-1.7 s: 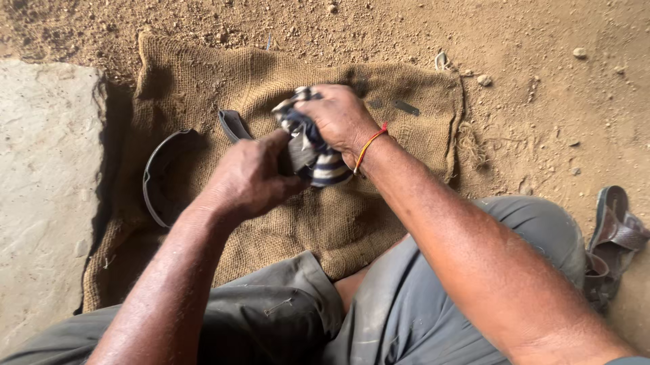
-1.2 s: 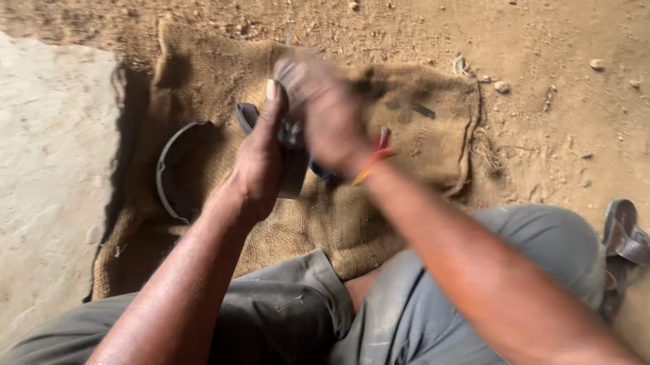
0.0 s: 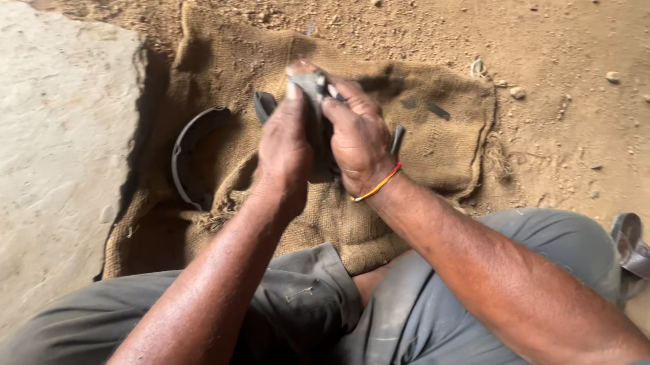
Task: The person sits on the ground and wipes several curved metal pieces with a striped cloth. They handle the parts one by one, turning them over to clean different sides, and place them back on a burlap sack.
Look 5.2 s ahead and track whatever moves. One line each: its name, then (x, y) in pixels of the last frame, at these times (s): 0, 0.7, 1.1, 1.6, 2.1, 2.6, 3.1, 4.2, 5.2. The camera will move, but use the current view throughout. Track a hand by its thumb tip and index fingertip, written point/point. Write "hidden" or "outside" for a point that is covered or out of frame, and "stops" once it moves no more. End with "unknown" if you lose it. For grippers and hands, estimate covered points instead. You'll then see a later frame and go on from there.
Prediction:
curved metal brake shoe: (313, 112) (227, 89) (236, 89) (231, 88) (272, 96) (259, 63) (347, 150) (264, 60) (294, 94)
navy and white striped cloth: (327, 91) (330, 134) (295, 124) (291, 142) (339, 115) (349, 133) (333, 59) (342, 130) (323, 115)
left hand: (290, 89)/(321, 103) (174, 43)/(216, 39) (175, 44)/(222, 34) (164, 19)/(232, 24) (239, 48)/(265, 46) (165, 41)/(243, 28) (334, 93)/(368, 97) (197, 46)/(230, 31) (277, 70)/(288, 49)
right hand: (325, 102)/(311, 81) (309, 139)/(284, 134) (304, 104)/(300, 98) (279, 140)/(279, 141) (357, 61)/(345, 62) (272, 139)/(273, 97) (342, 58)/(333, 26) (271, 146)/(271, 93) (321, 104)/(310, 80)

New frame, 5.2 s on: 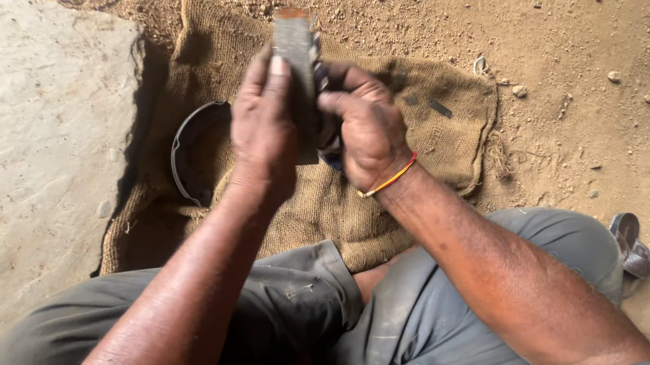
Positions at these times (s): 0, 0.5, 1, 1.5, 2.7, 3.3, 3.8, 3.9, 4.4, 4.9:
curved metal brake shoe: (297, 89) (240, 88) (274, 99) (270, 94) (232, 87) (247, 120) (248, 124) (252, 124) (247, 125) (247, 132)
navy and white striped cloth: (325, 112) (310, 154) (305, 130) (325, 110) (311, 189) (294, 151) (323, 143) (299, 148) (340, 139) (328, 176)
left hand: (279, 65)/(291, 44) (198, 26)/(213, 20) (250, 44)/(256, 50) (248, 65)/(273, 69) (203, 55)/(231, 59) (204, 42)/(221, 63) (200, 53)/(226, 72) (208, 50)/(226, 62) (202, 46)/(222, 61) (205, 59)/(216, 63)
right hand: (323, 100)/(313, 75) (311, 127)/(313, 138) (285, 122)/(284, 107) (335, 74)/(331, 64) (314, 157)/(290, 162) (300, 140)/(313, 145) (316, 111)/(311, 113) (297, 144)/(301, 140) (350, 91)/(348, 77) (331, 136)/(313, 141)

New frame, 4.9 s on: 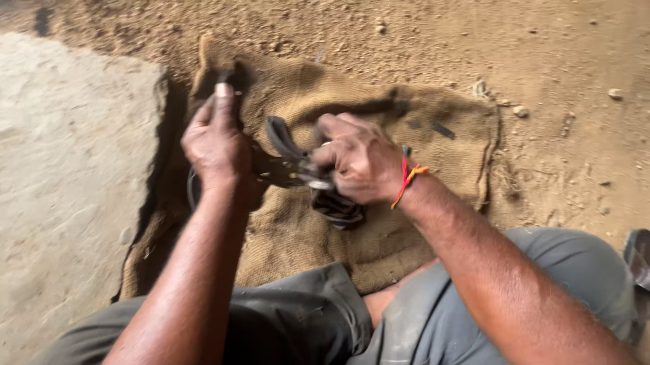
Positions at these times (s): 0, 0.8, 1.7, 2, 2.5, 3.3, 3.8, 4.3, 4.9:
curved metal brake shoe: (256, 157) (232, 140) (254, 155) (256, 156) (260, 157) (267, 129) (265, 132) stops
navy and white striped cloth: (333, 198) (339, 190) (316, 193) (318, 192) (321, 185) (314, 203) stops
left hand: (217, 92)/(227, 95) (194, 92)/(216, 111) (215, 96)/(230, 103) (222, 94)/(230, 98) (224, 87)/(228, 88) (251, 87)/(256, 83) (248, 81)/(257, 82) (250, 86)/(263, 90) (249, 82)/(263, 85)
right hand: (335, 160)/(318, 165) (347, 154)/(330, 158) (294, 189)/(300, 169) (309, 186)/(303, 171) (303, 156)/(301, 142) (284, 178)/(284, 177) (293, 179)/(285, 174) (288, 182)/(288, 179) (290, 182)/(281, 174)

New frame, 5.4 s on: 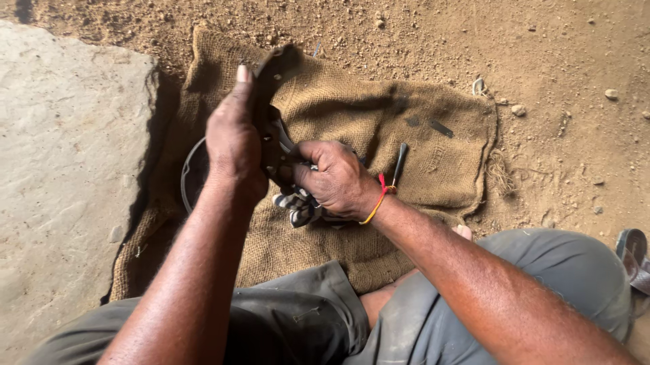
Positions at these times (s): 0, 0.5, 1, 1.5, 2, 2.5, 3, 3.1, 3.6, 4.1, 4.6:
curved metal brake shoe: (264, 122) (254, 120) (305, 155) (310, 135) (269, 131) (282, 106) (319, 166) (296, 104) (339, 157) (338, 165) (310, 117)
navy and white striped cloth: (303, 203) (330, 197) (320, 124) (331, 186) (310, 178) (281, 115) (345, 203) (289, 124) (346, 194) (346, 183) (347, 150)
left hand: (244, 75)/(267, 96) (227, 78)/(245, 88) (290, 105)/(307, 97) (292, 104)/(305, 93) (251, 88)/(262, 81) (237, 80)/(303, 101) (290, 94)/(345, 110) (247, 85)/(305, 99) (308, 108)/(356, 122) (337, 114)/(341, 129) (327, 124)/(318, 118)
right hand: (282, 172)/(284, 171) (308, 155)/(313, 150) (313, 128)/(312, 96) (320, 126)/(322, 115) (320, 178)/(313, 176) (306, 142)/(279, 106) (317, 113)/(304, 82) (310, 150)/(284, 109) (337, 98)/(329, 68) (340, 95)/(325, 81) (348, 92)/(333, 71)

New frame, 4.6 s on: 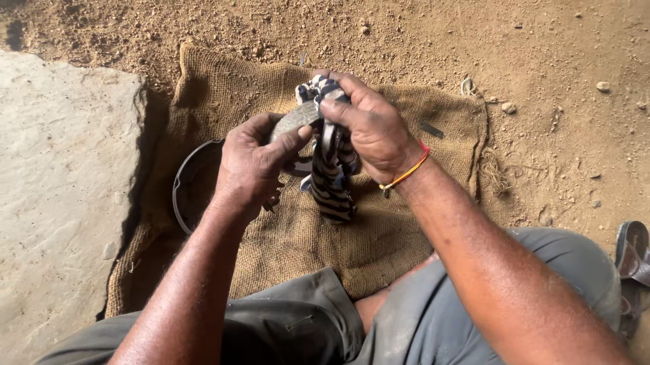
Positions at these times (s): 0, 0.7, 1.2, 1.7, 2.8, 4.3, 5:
curved metal brake shoe: (291, 127) (300, 145) (292, 146) (294, 148) (299, 145) (296, 141) (304, 145)
navy and white striped cloth: (330, 157) (333, 153) (325, 166) (326, 171) (336, 152) (337, 152) (326, 167)
left hand: (308, 133)/(300, 127) (315, 155)/(307, 129) (308, 151)/(300, 132) (313, 156)/(305, 135) (314, 155)/(309, 128) (307, 154)/(294, 151) (316, 155)/(306, 141)
right hand: (327, 101)/(312, 80) (345, 85)/(337, 86) (306, 135)/(298, 127) (304, 124)/(307, 122) (342, 91)/(334, 103) (348, 94)/(335, 95) (311, 113)/(308, 113)

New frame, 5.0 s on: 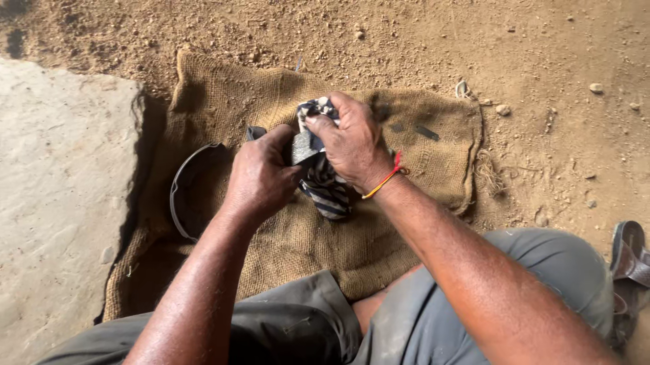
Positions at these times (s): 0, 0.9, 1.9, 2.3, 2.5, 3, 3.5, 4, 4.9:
curved metal brake shoe: (301, 149) (294, 147) (296, 149) (303, 136) (285, 123) (294, 144) (253, 119) (321, 117) (333, 149)
navy and white striped cloth: (323, 170) (321, 167) (320, 167) (339, 148) (333, 159) (324, 175) (308, 160) (347, 168) (374, 147)
curved metal brake shoe: (179, 187) (179, 187) (179, 187) (179, 187) (179, 187) (179, 187) (179, 187) (204, 180) (253, 166)
left hand: (313, 159)/(303, 145) (306, 153)/(297, 132) (308, 157)/(298, 136) (290, 127)/(300, 145) (272, 117)/(291, 130) (274, 122)/(300, 121) (167, 83)/(234, 84) (220, 141)/(189, 125) (237, 129)/(239, 130)
right hand: (307, 118)/(304, 118) (307, 130)/(301, 123) (300, 131)/(295, 125) (374, 71)/(355, 84) (352, 90)/(340, 95) (306, 119)/(305, 114) (277, 165)/(293, 125) (340, 132)/(346, 106) (381, 66)/(381, 83)

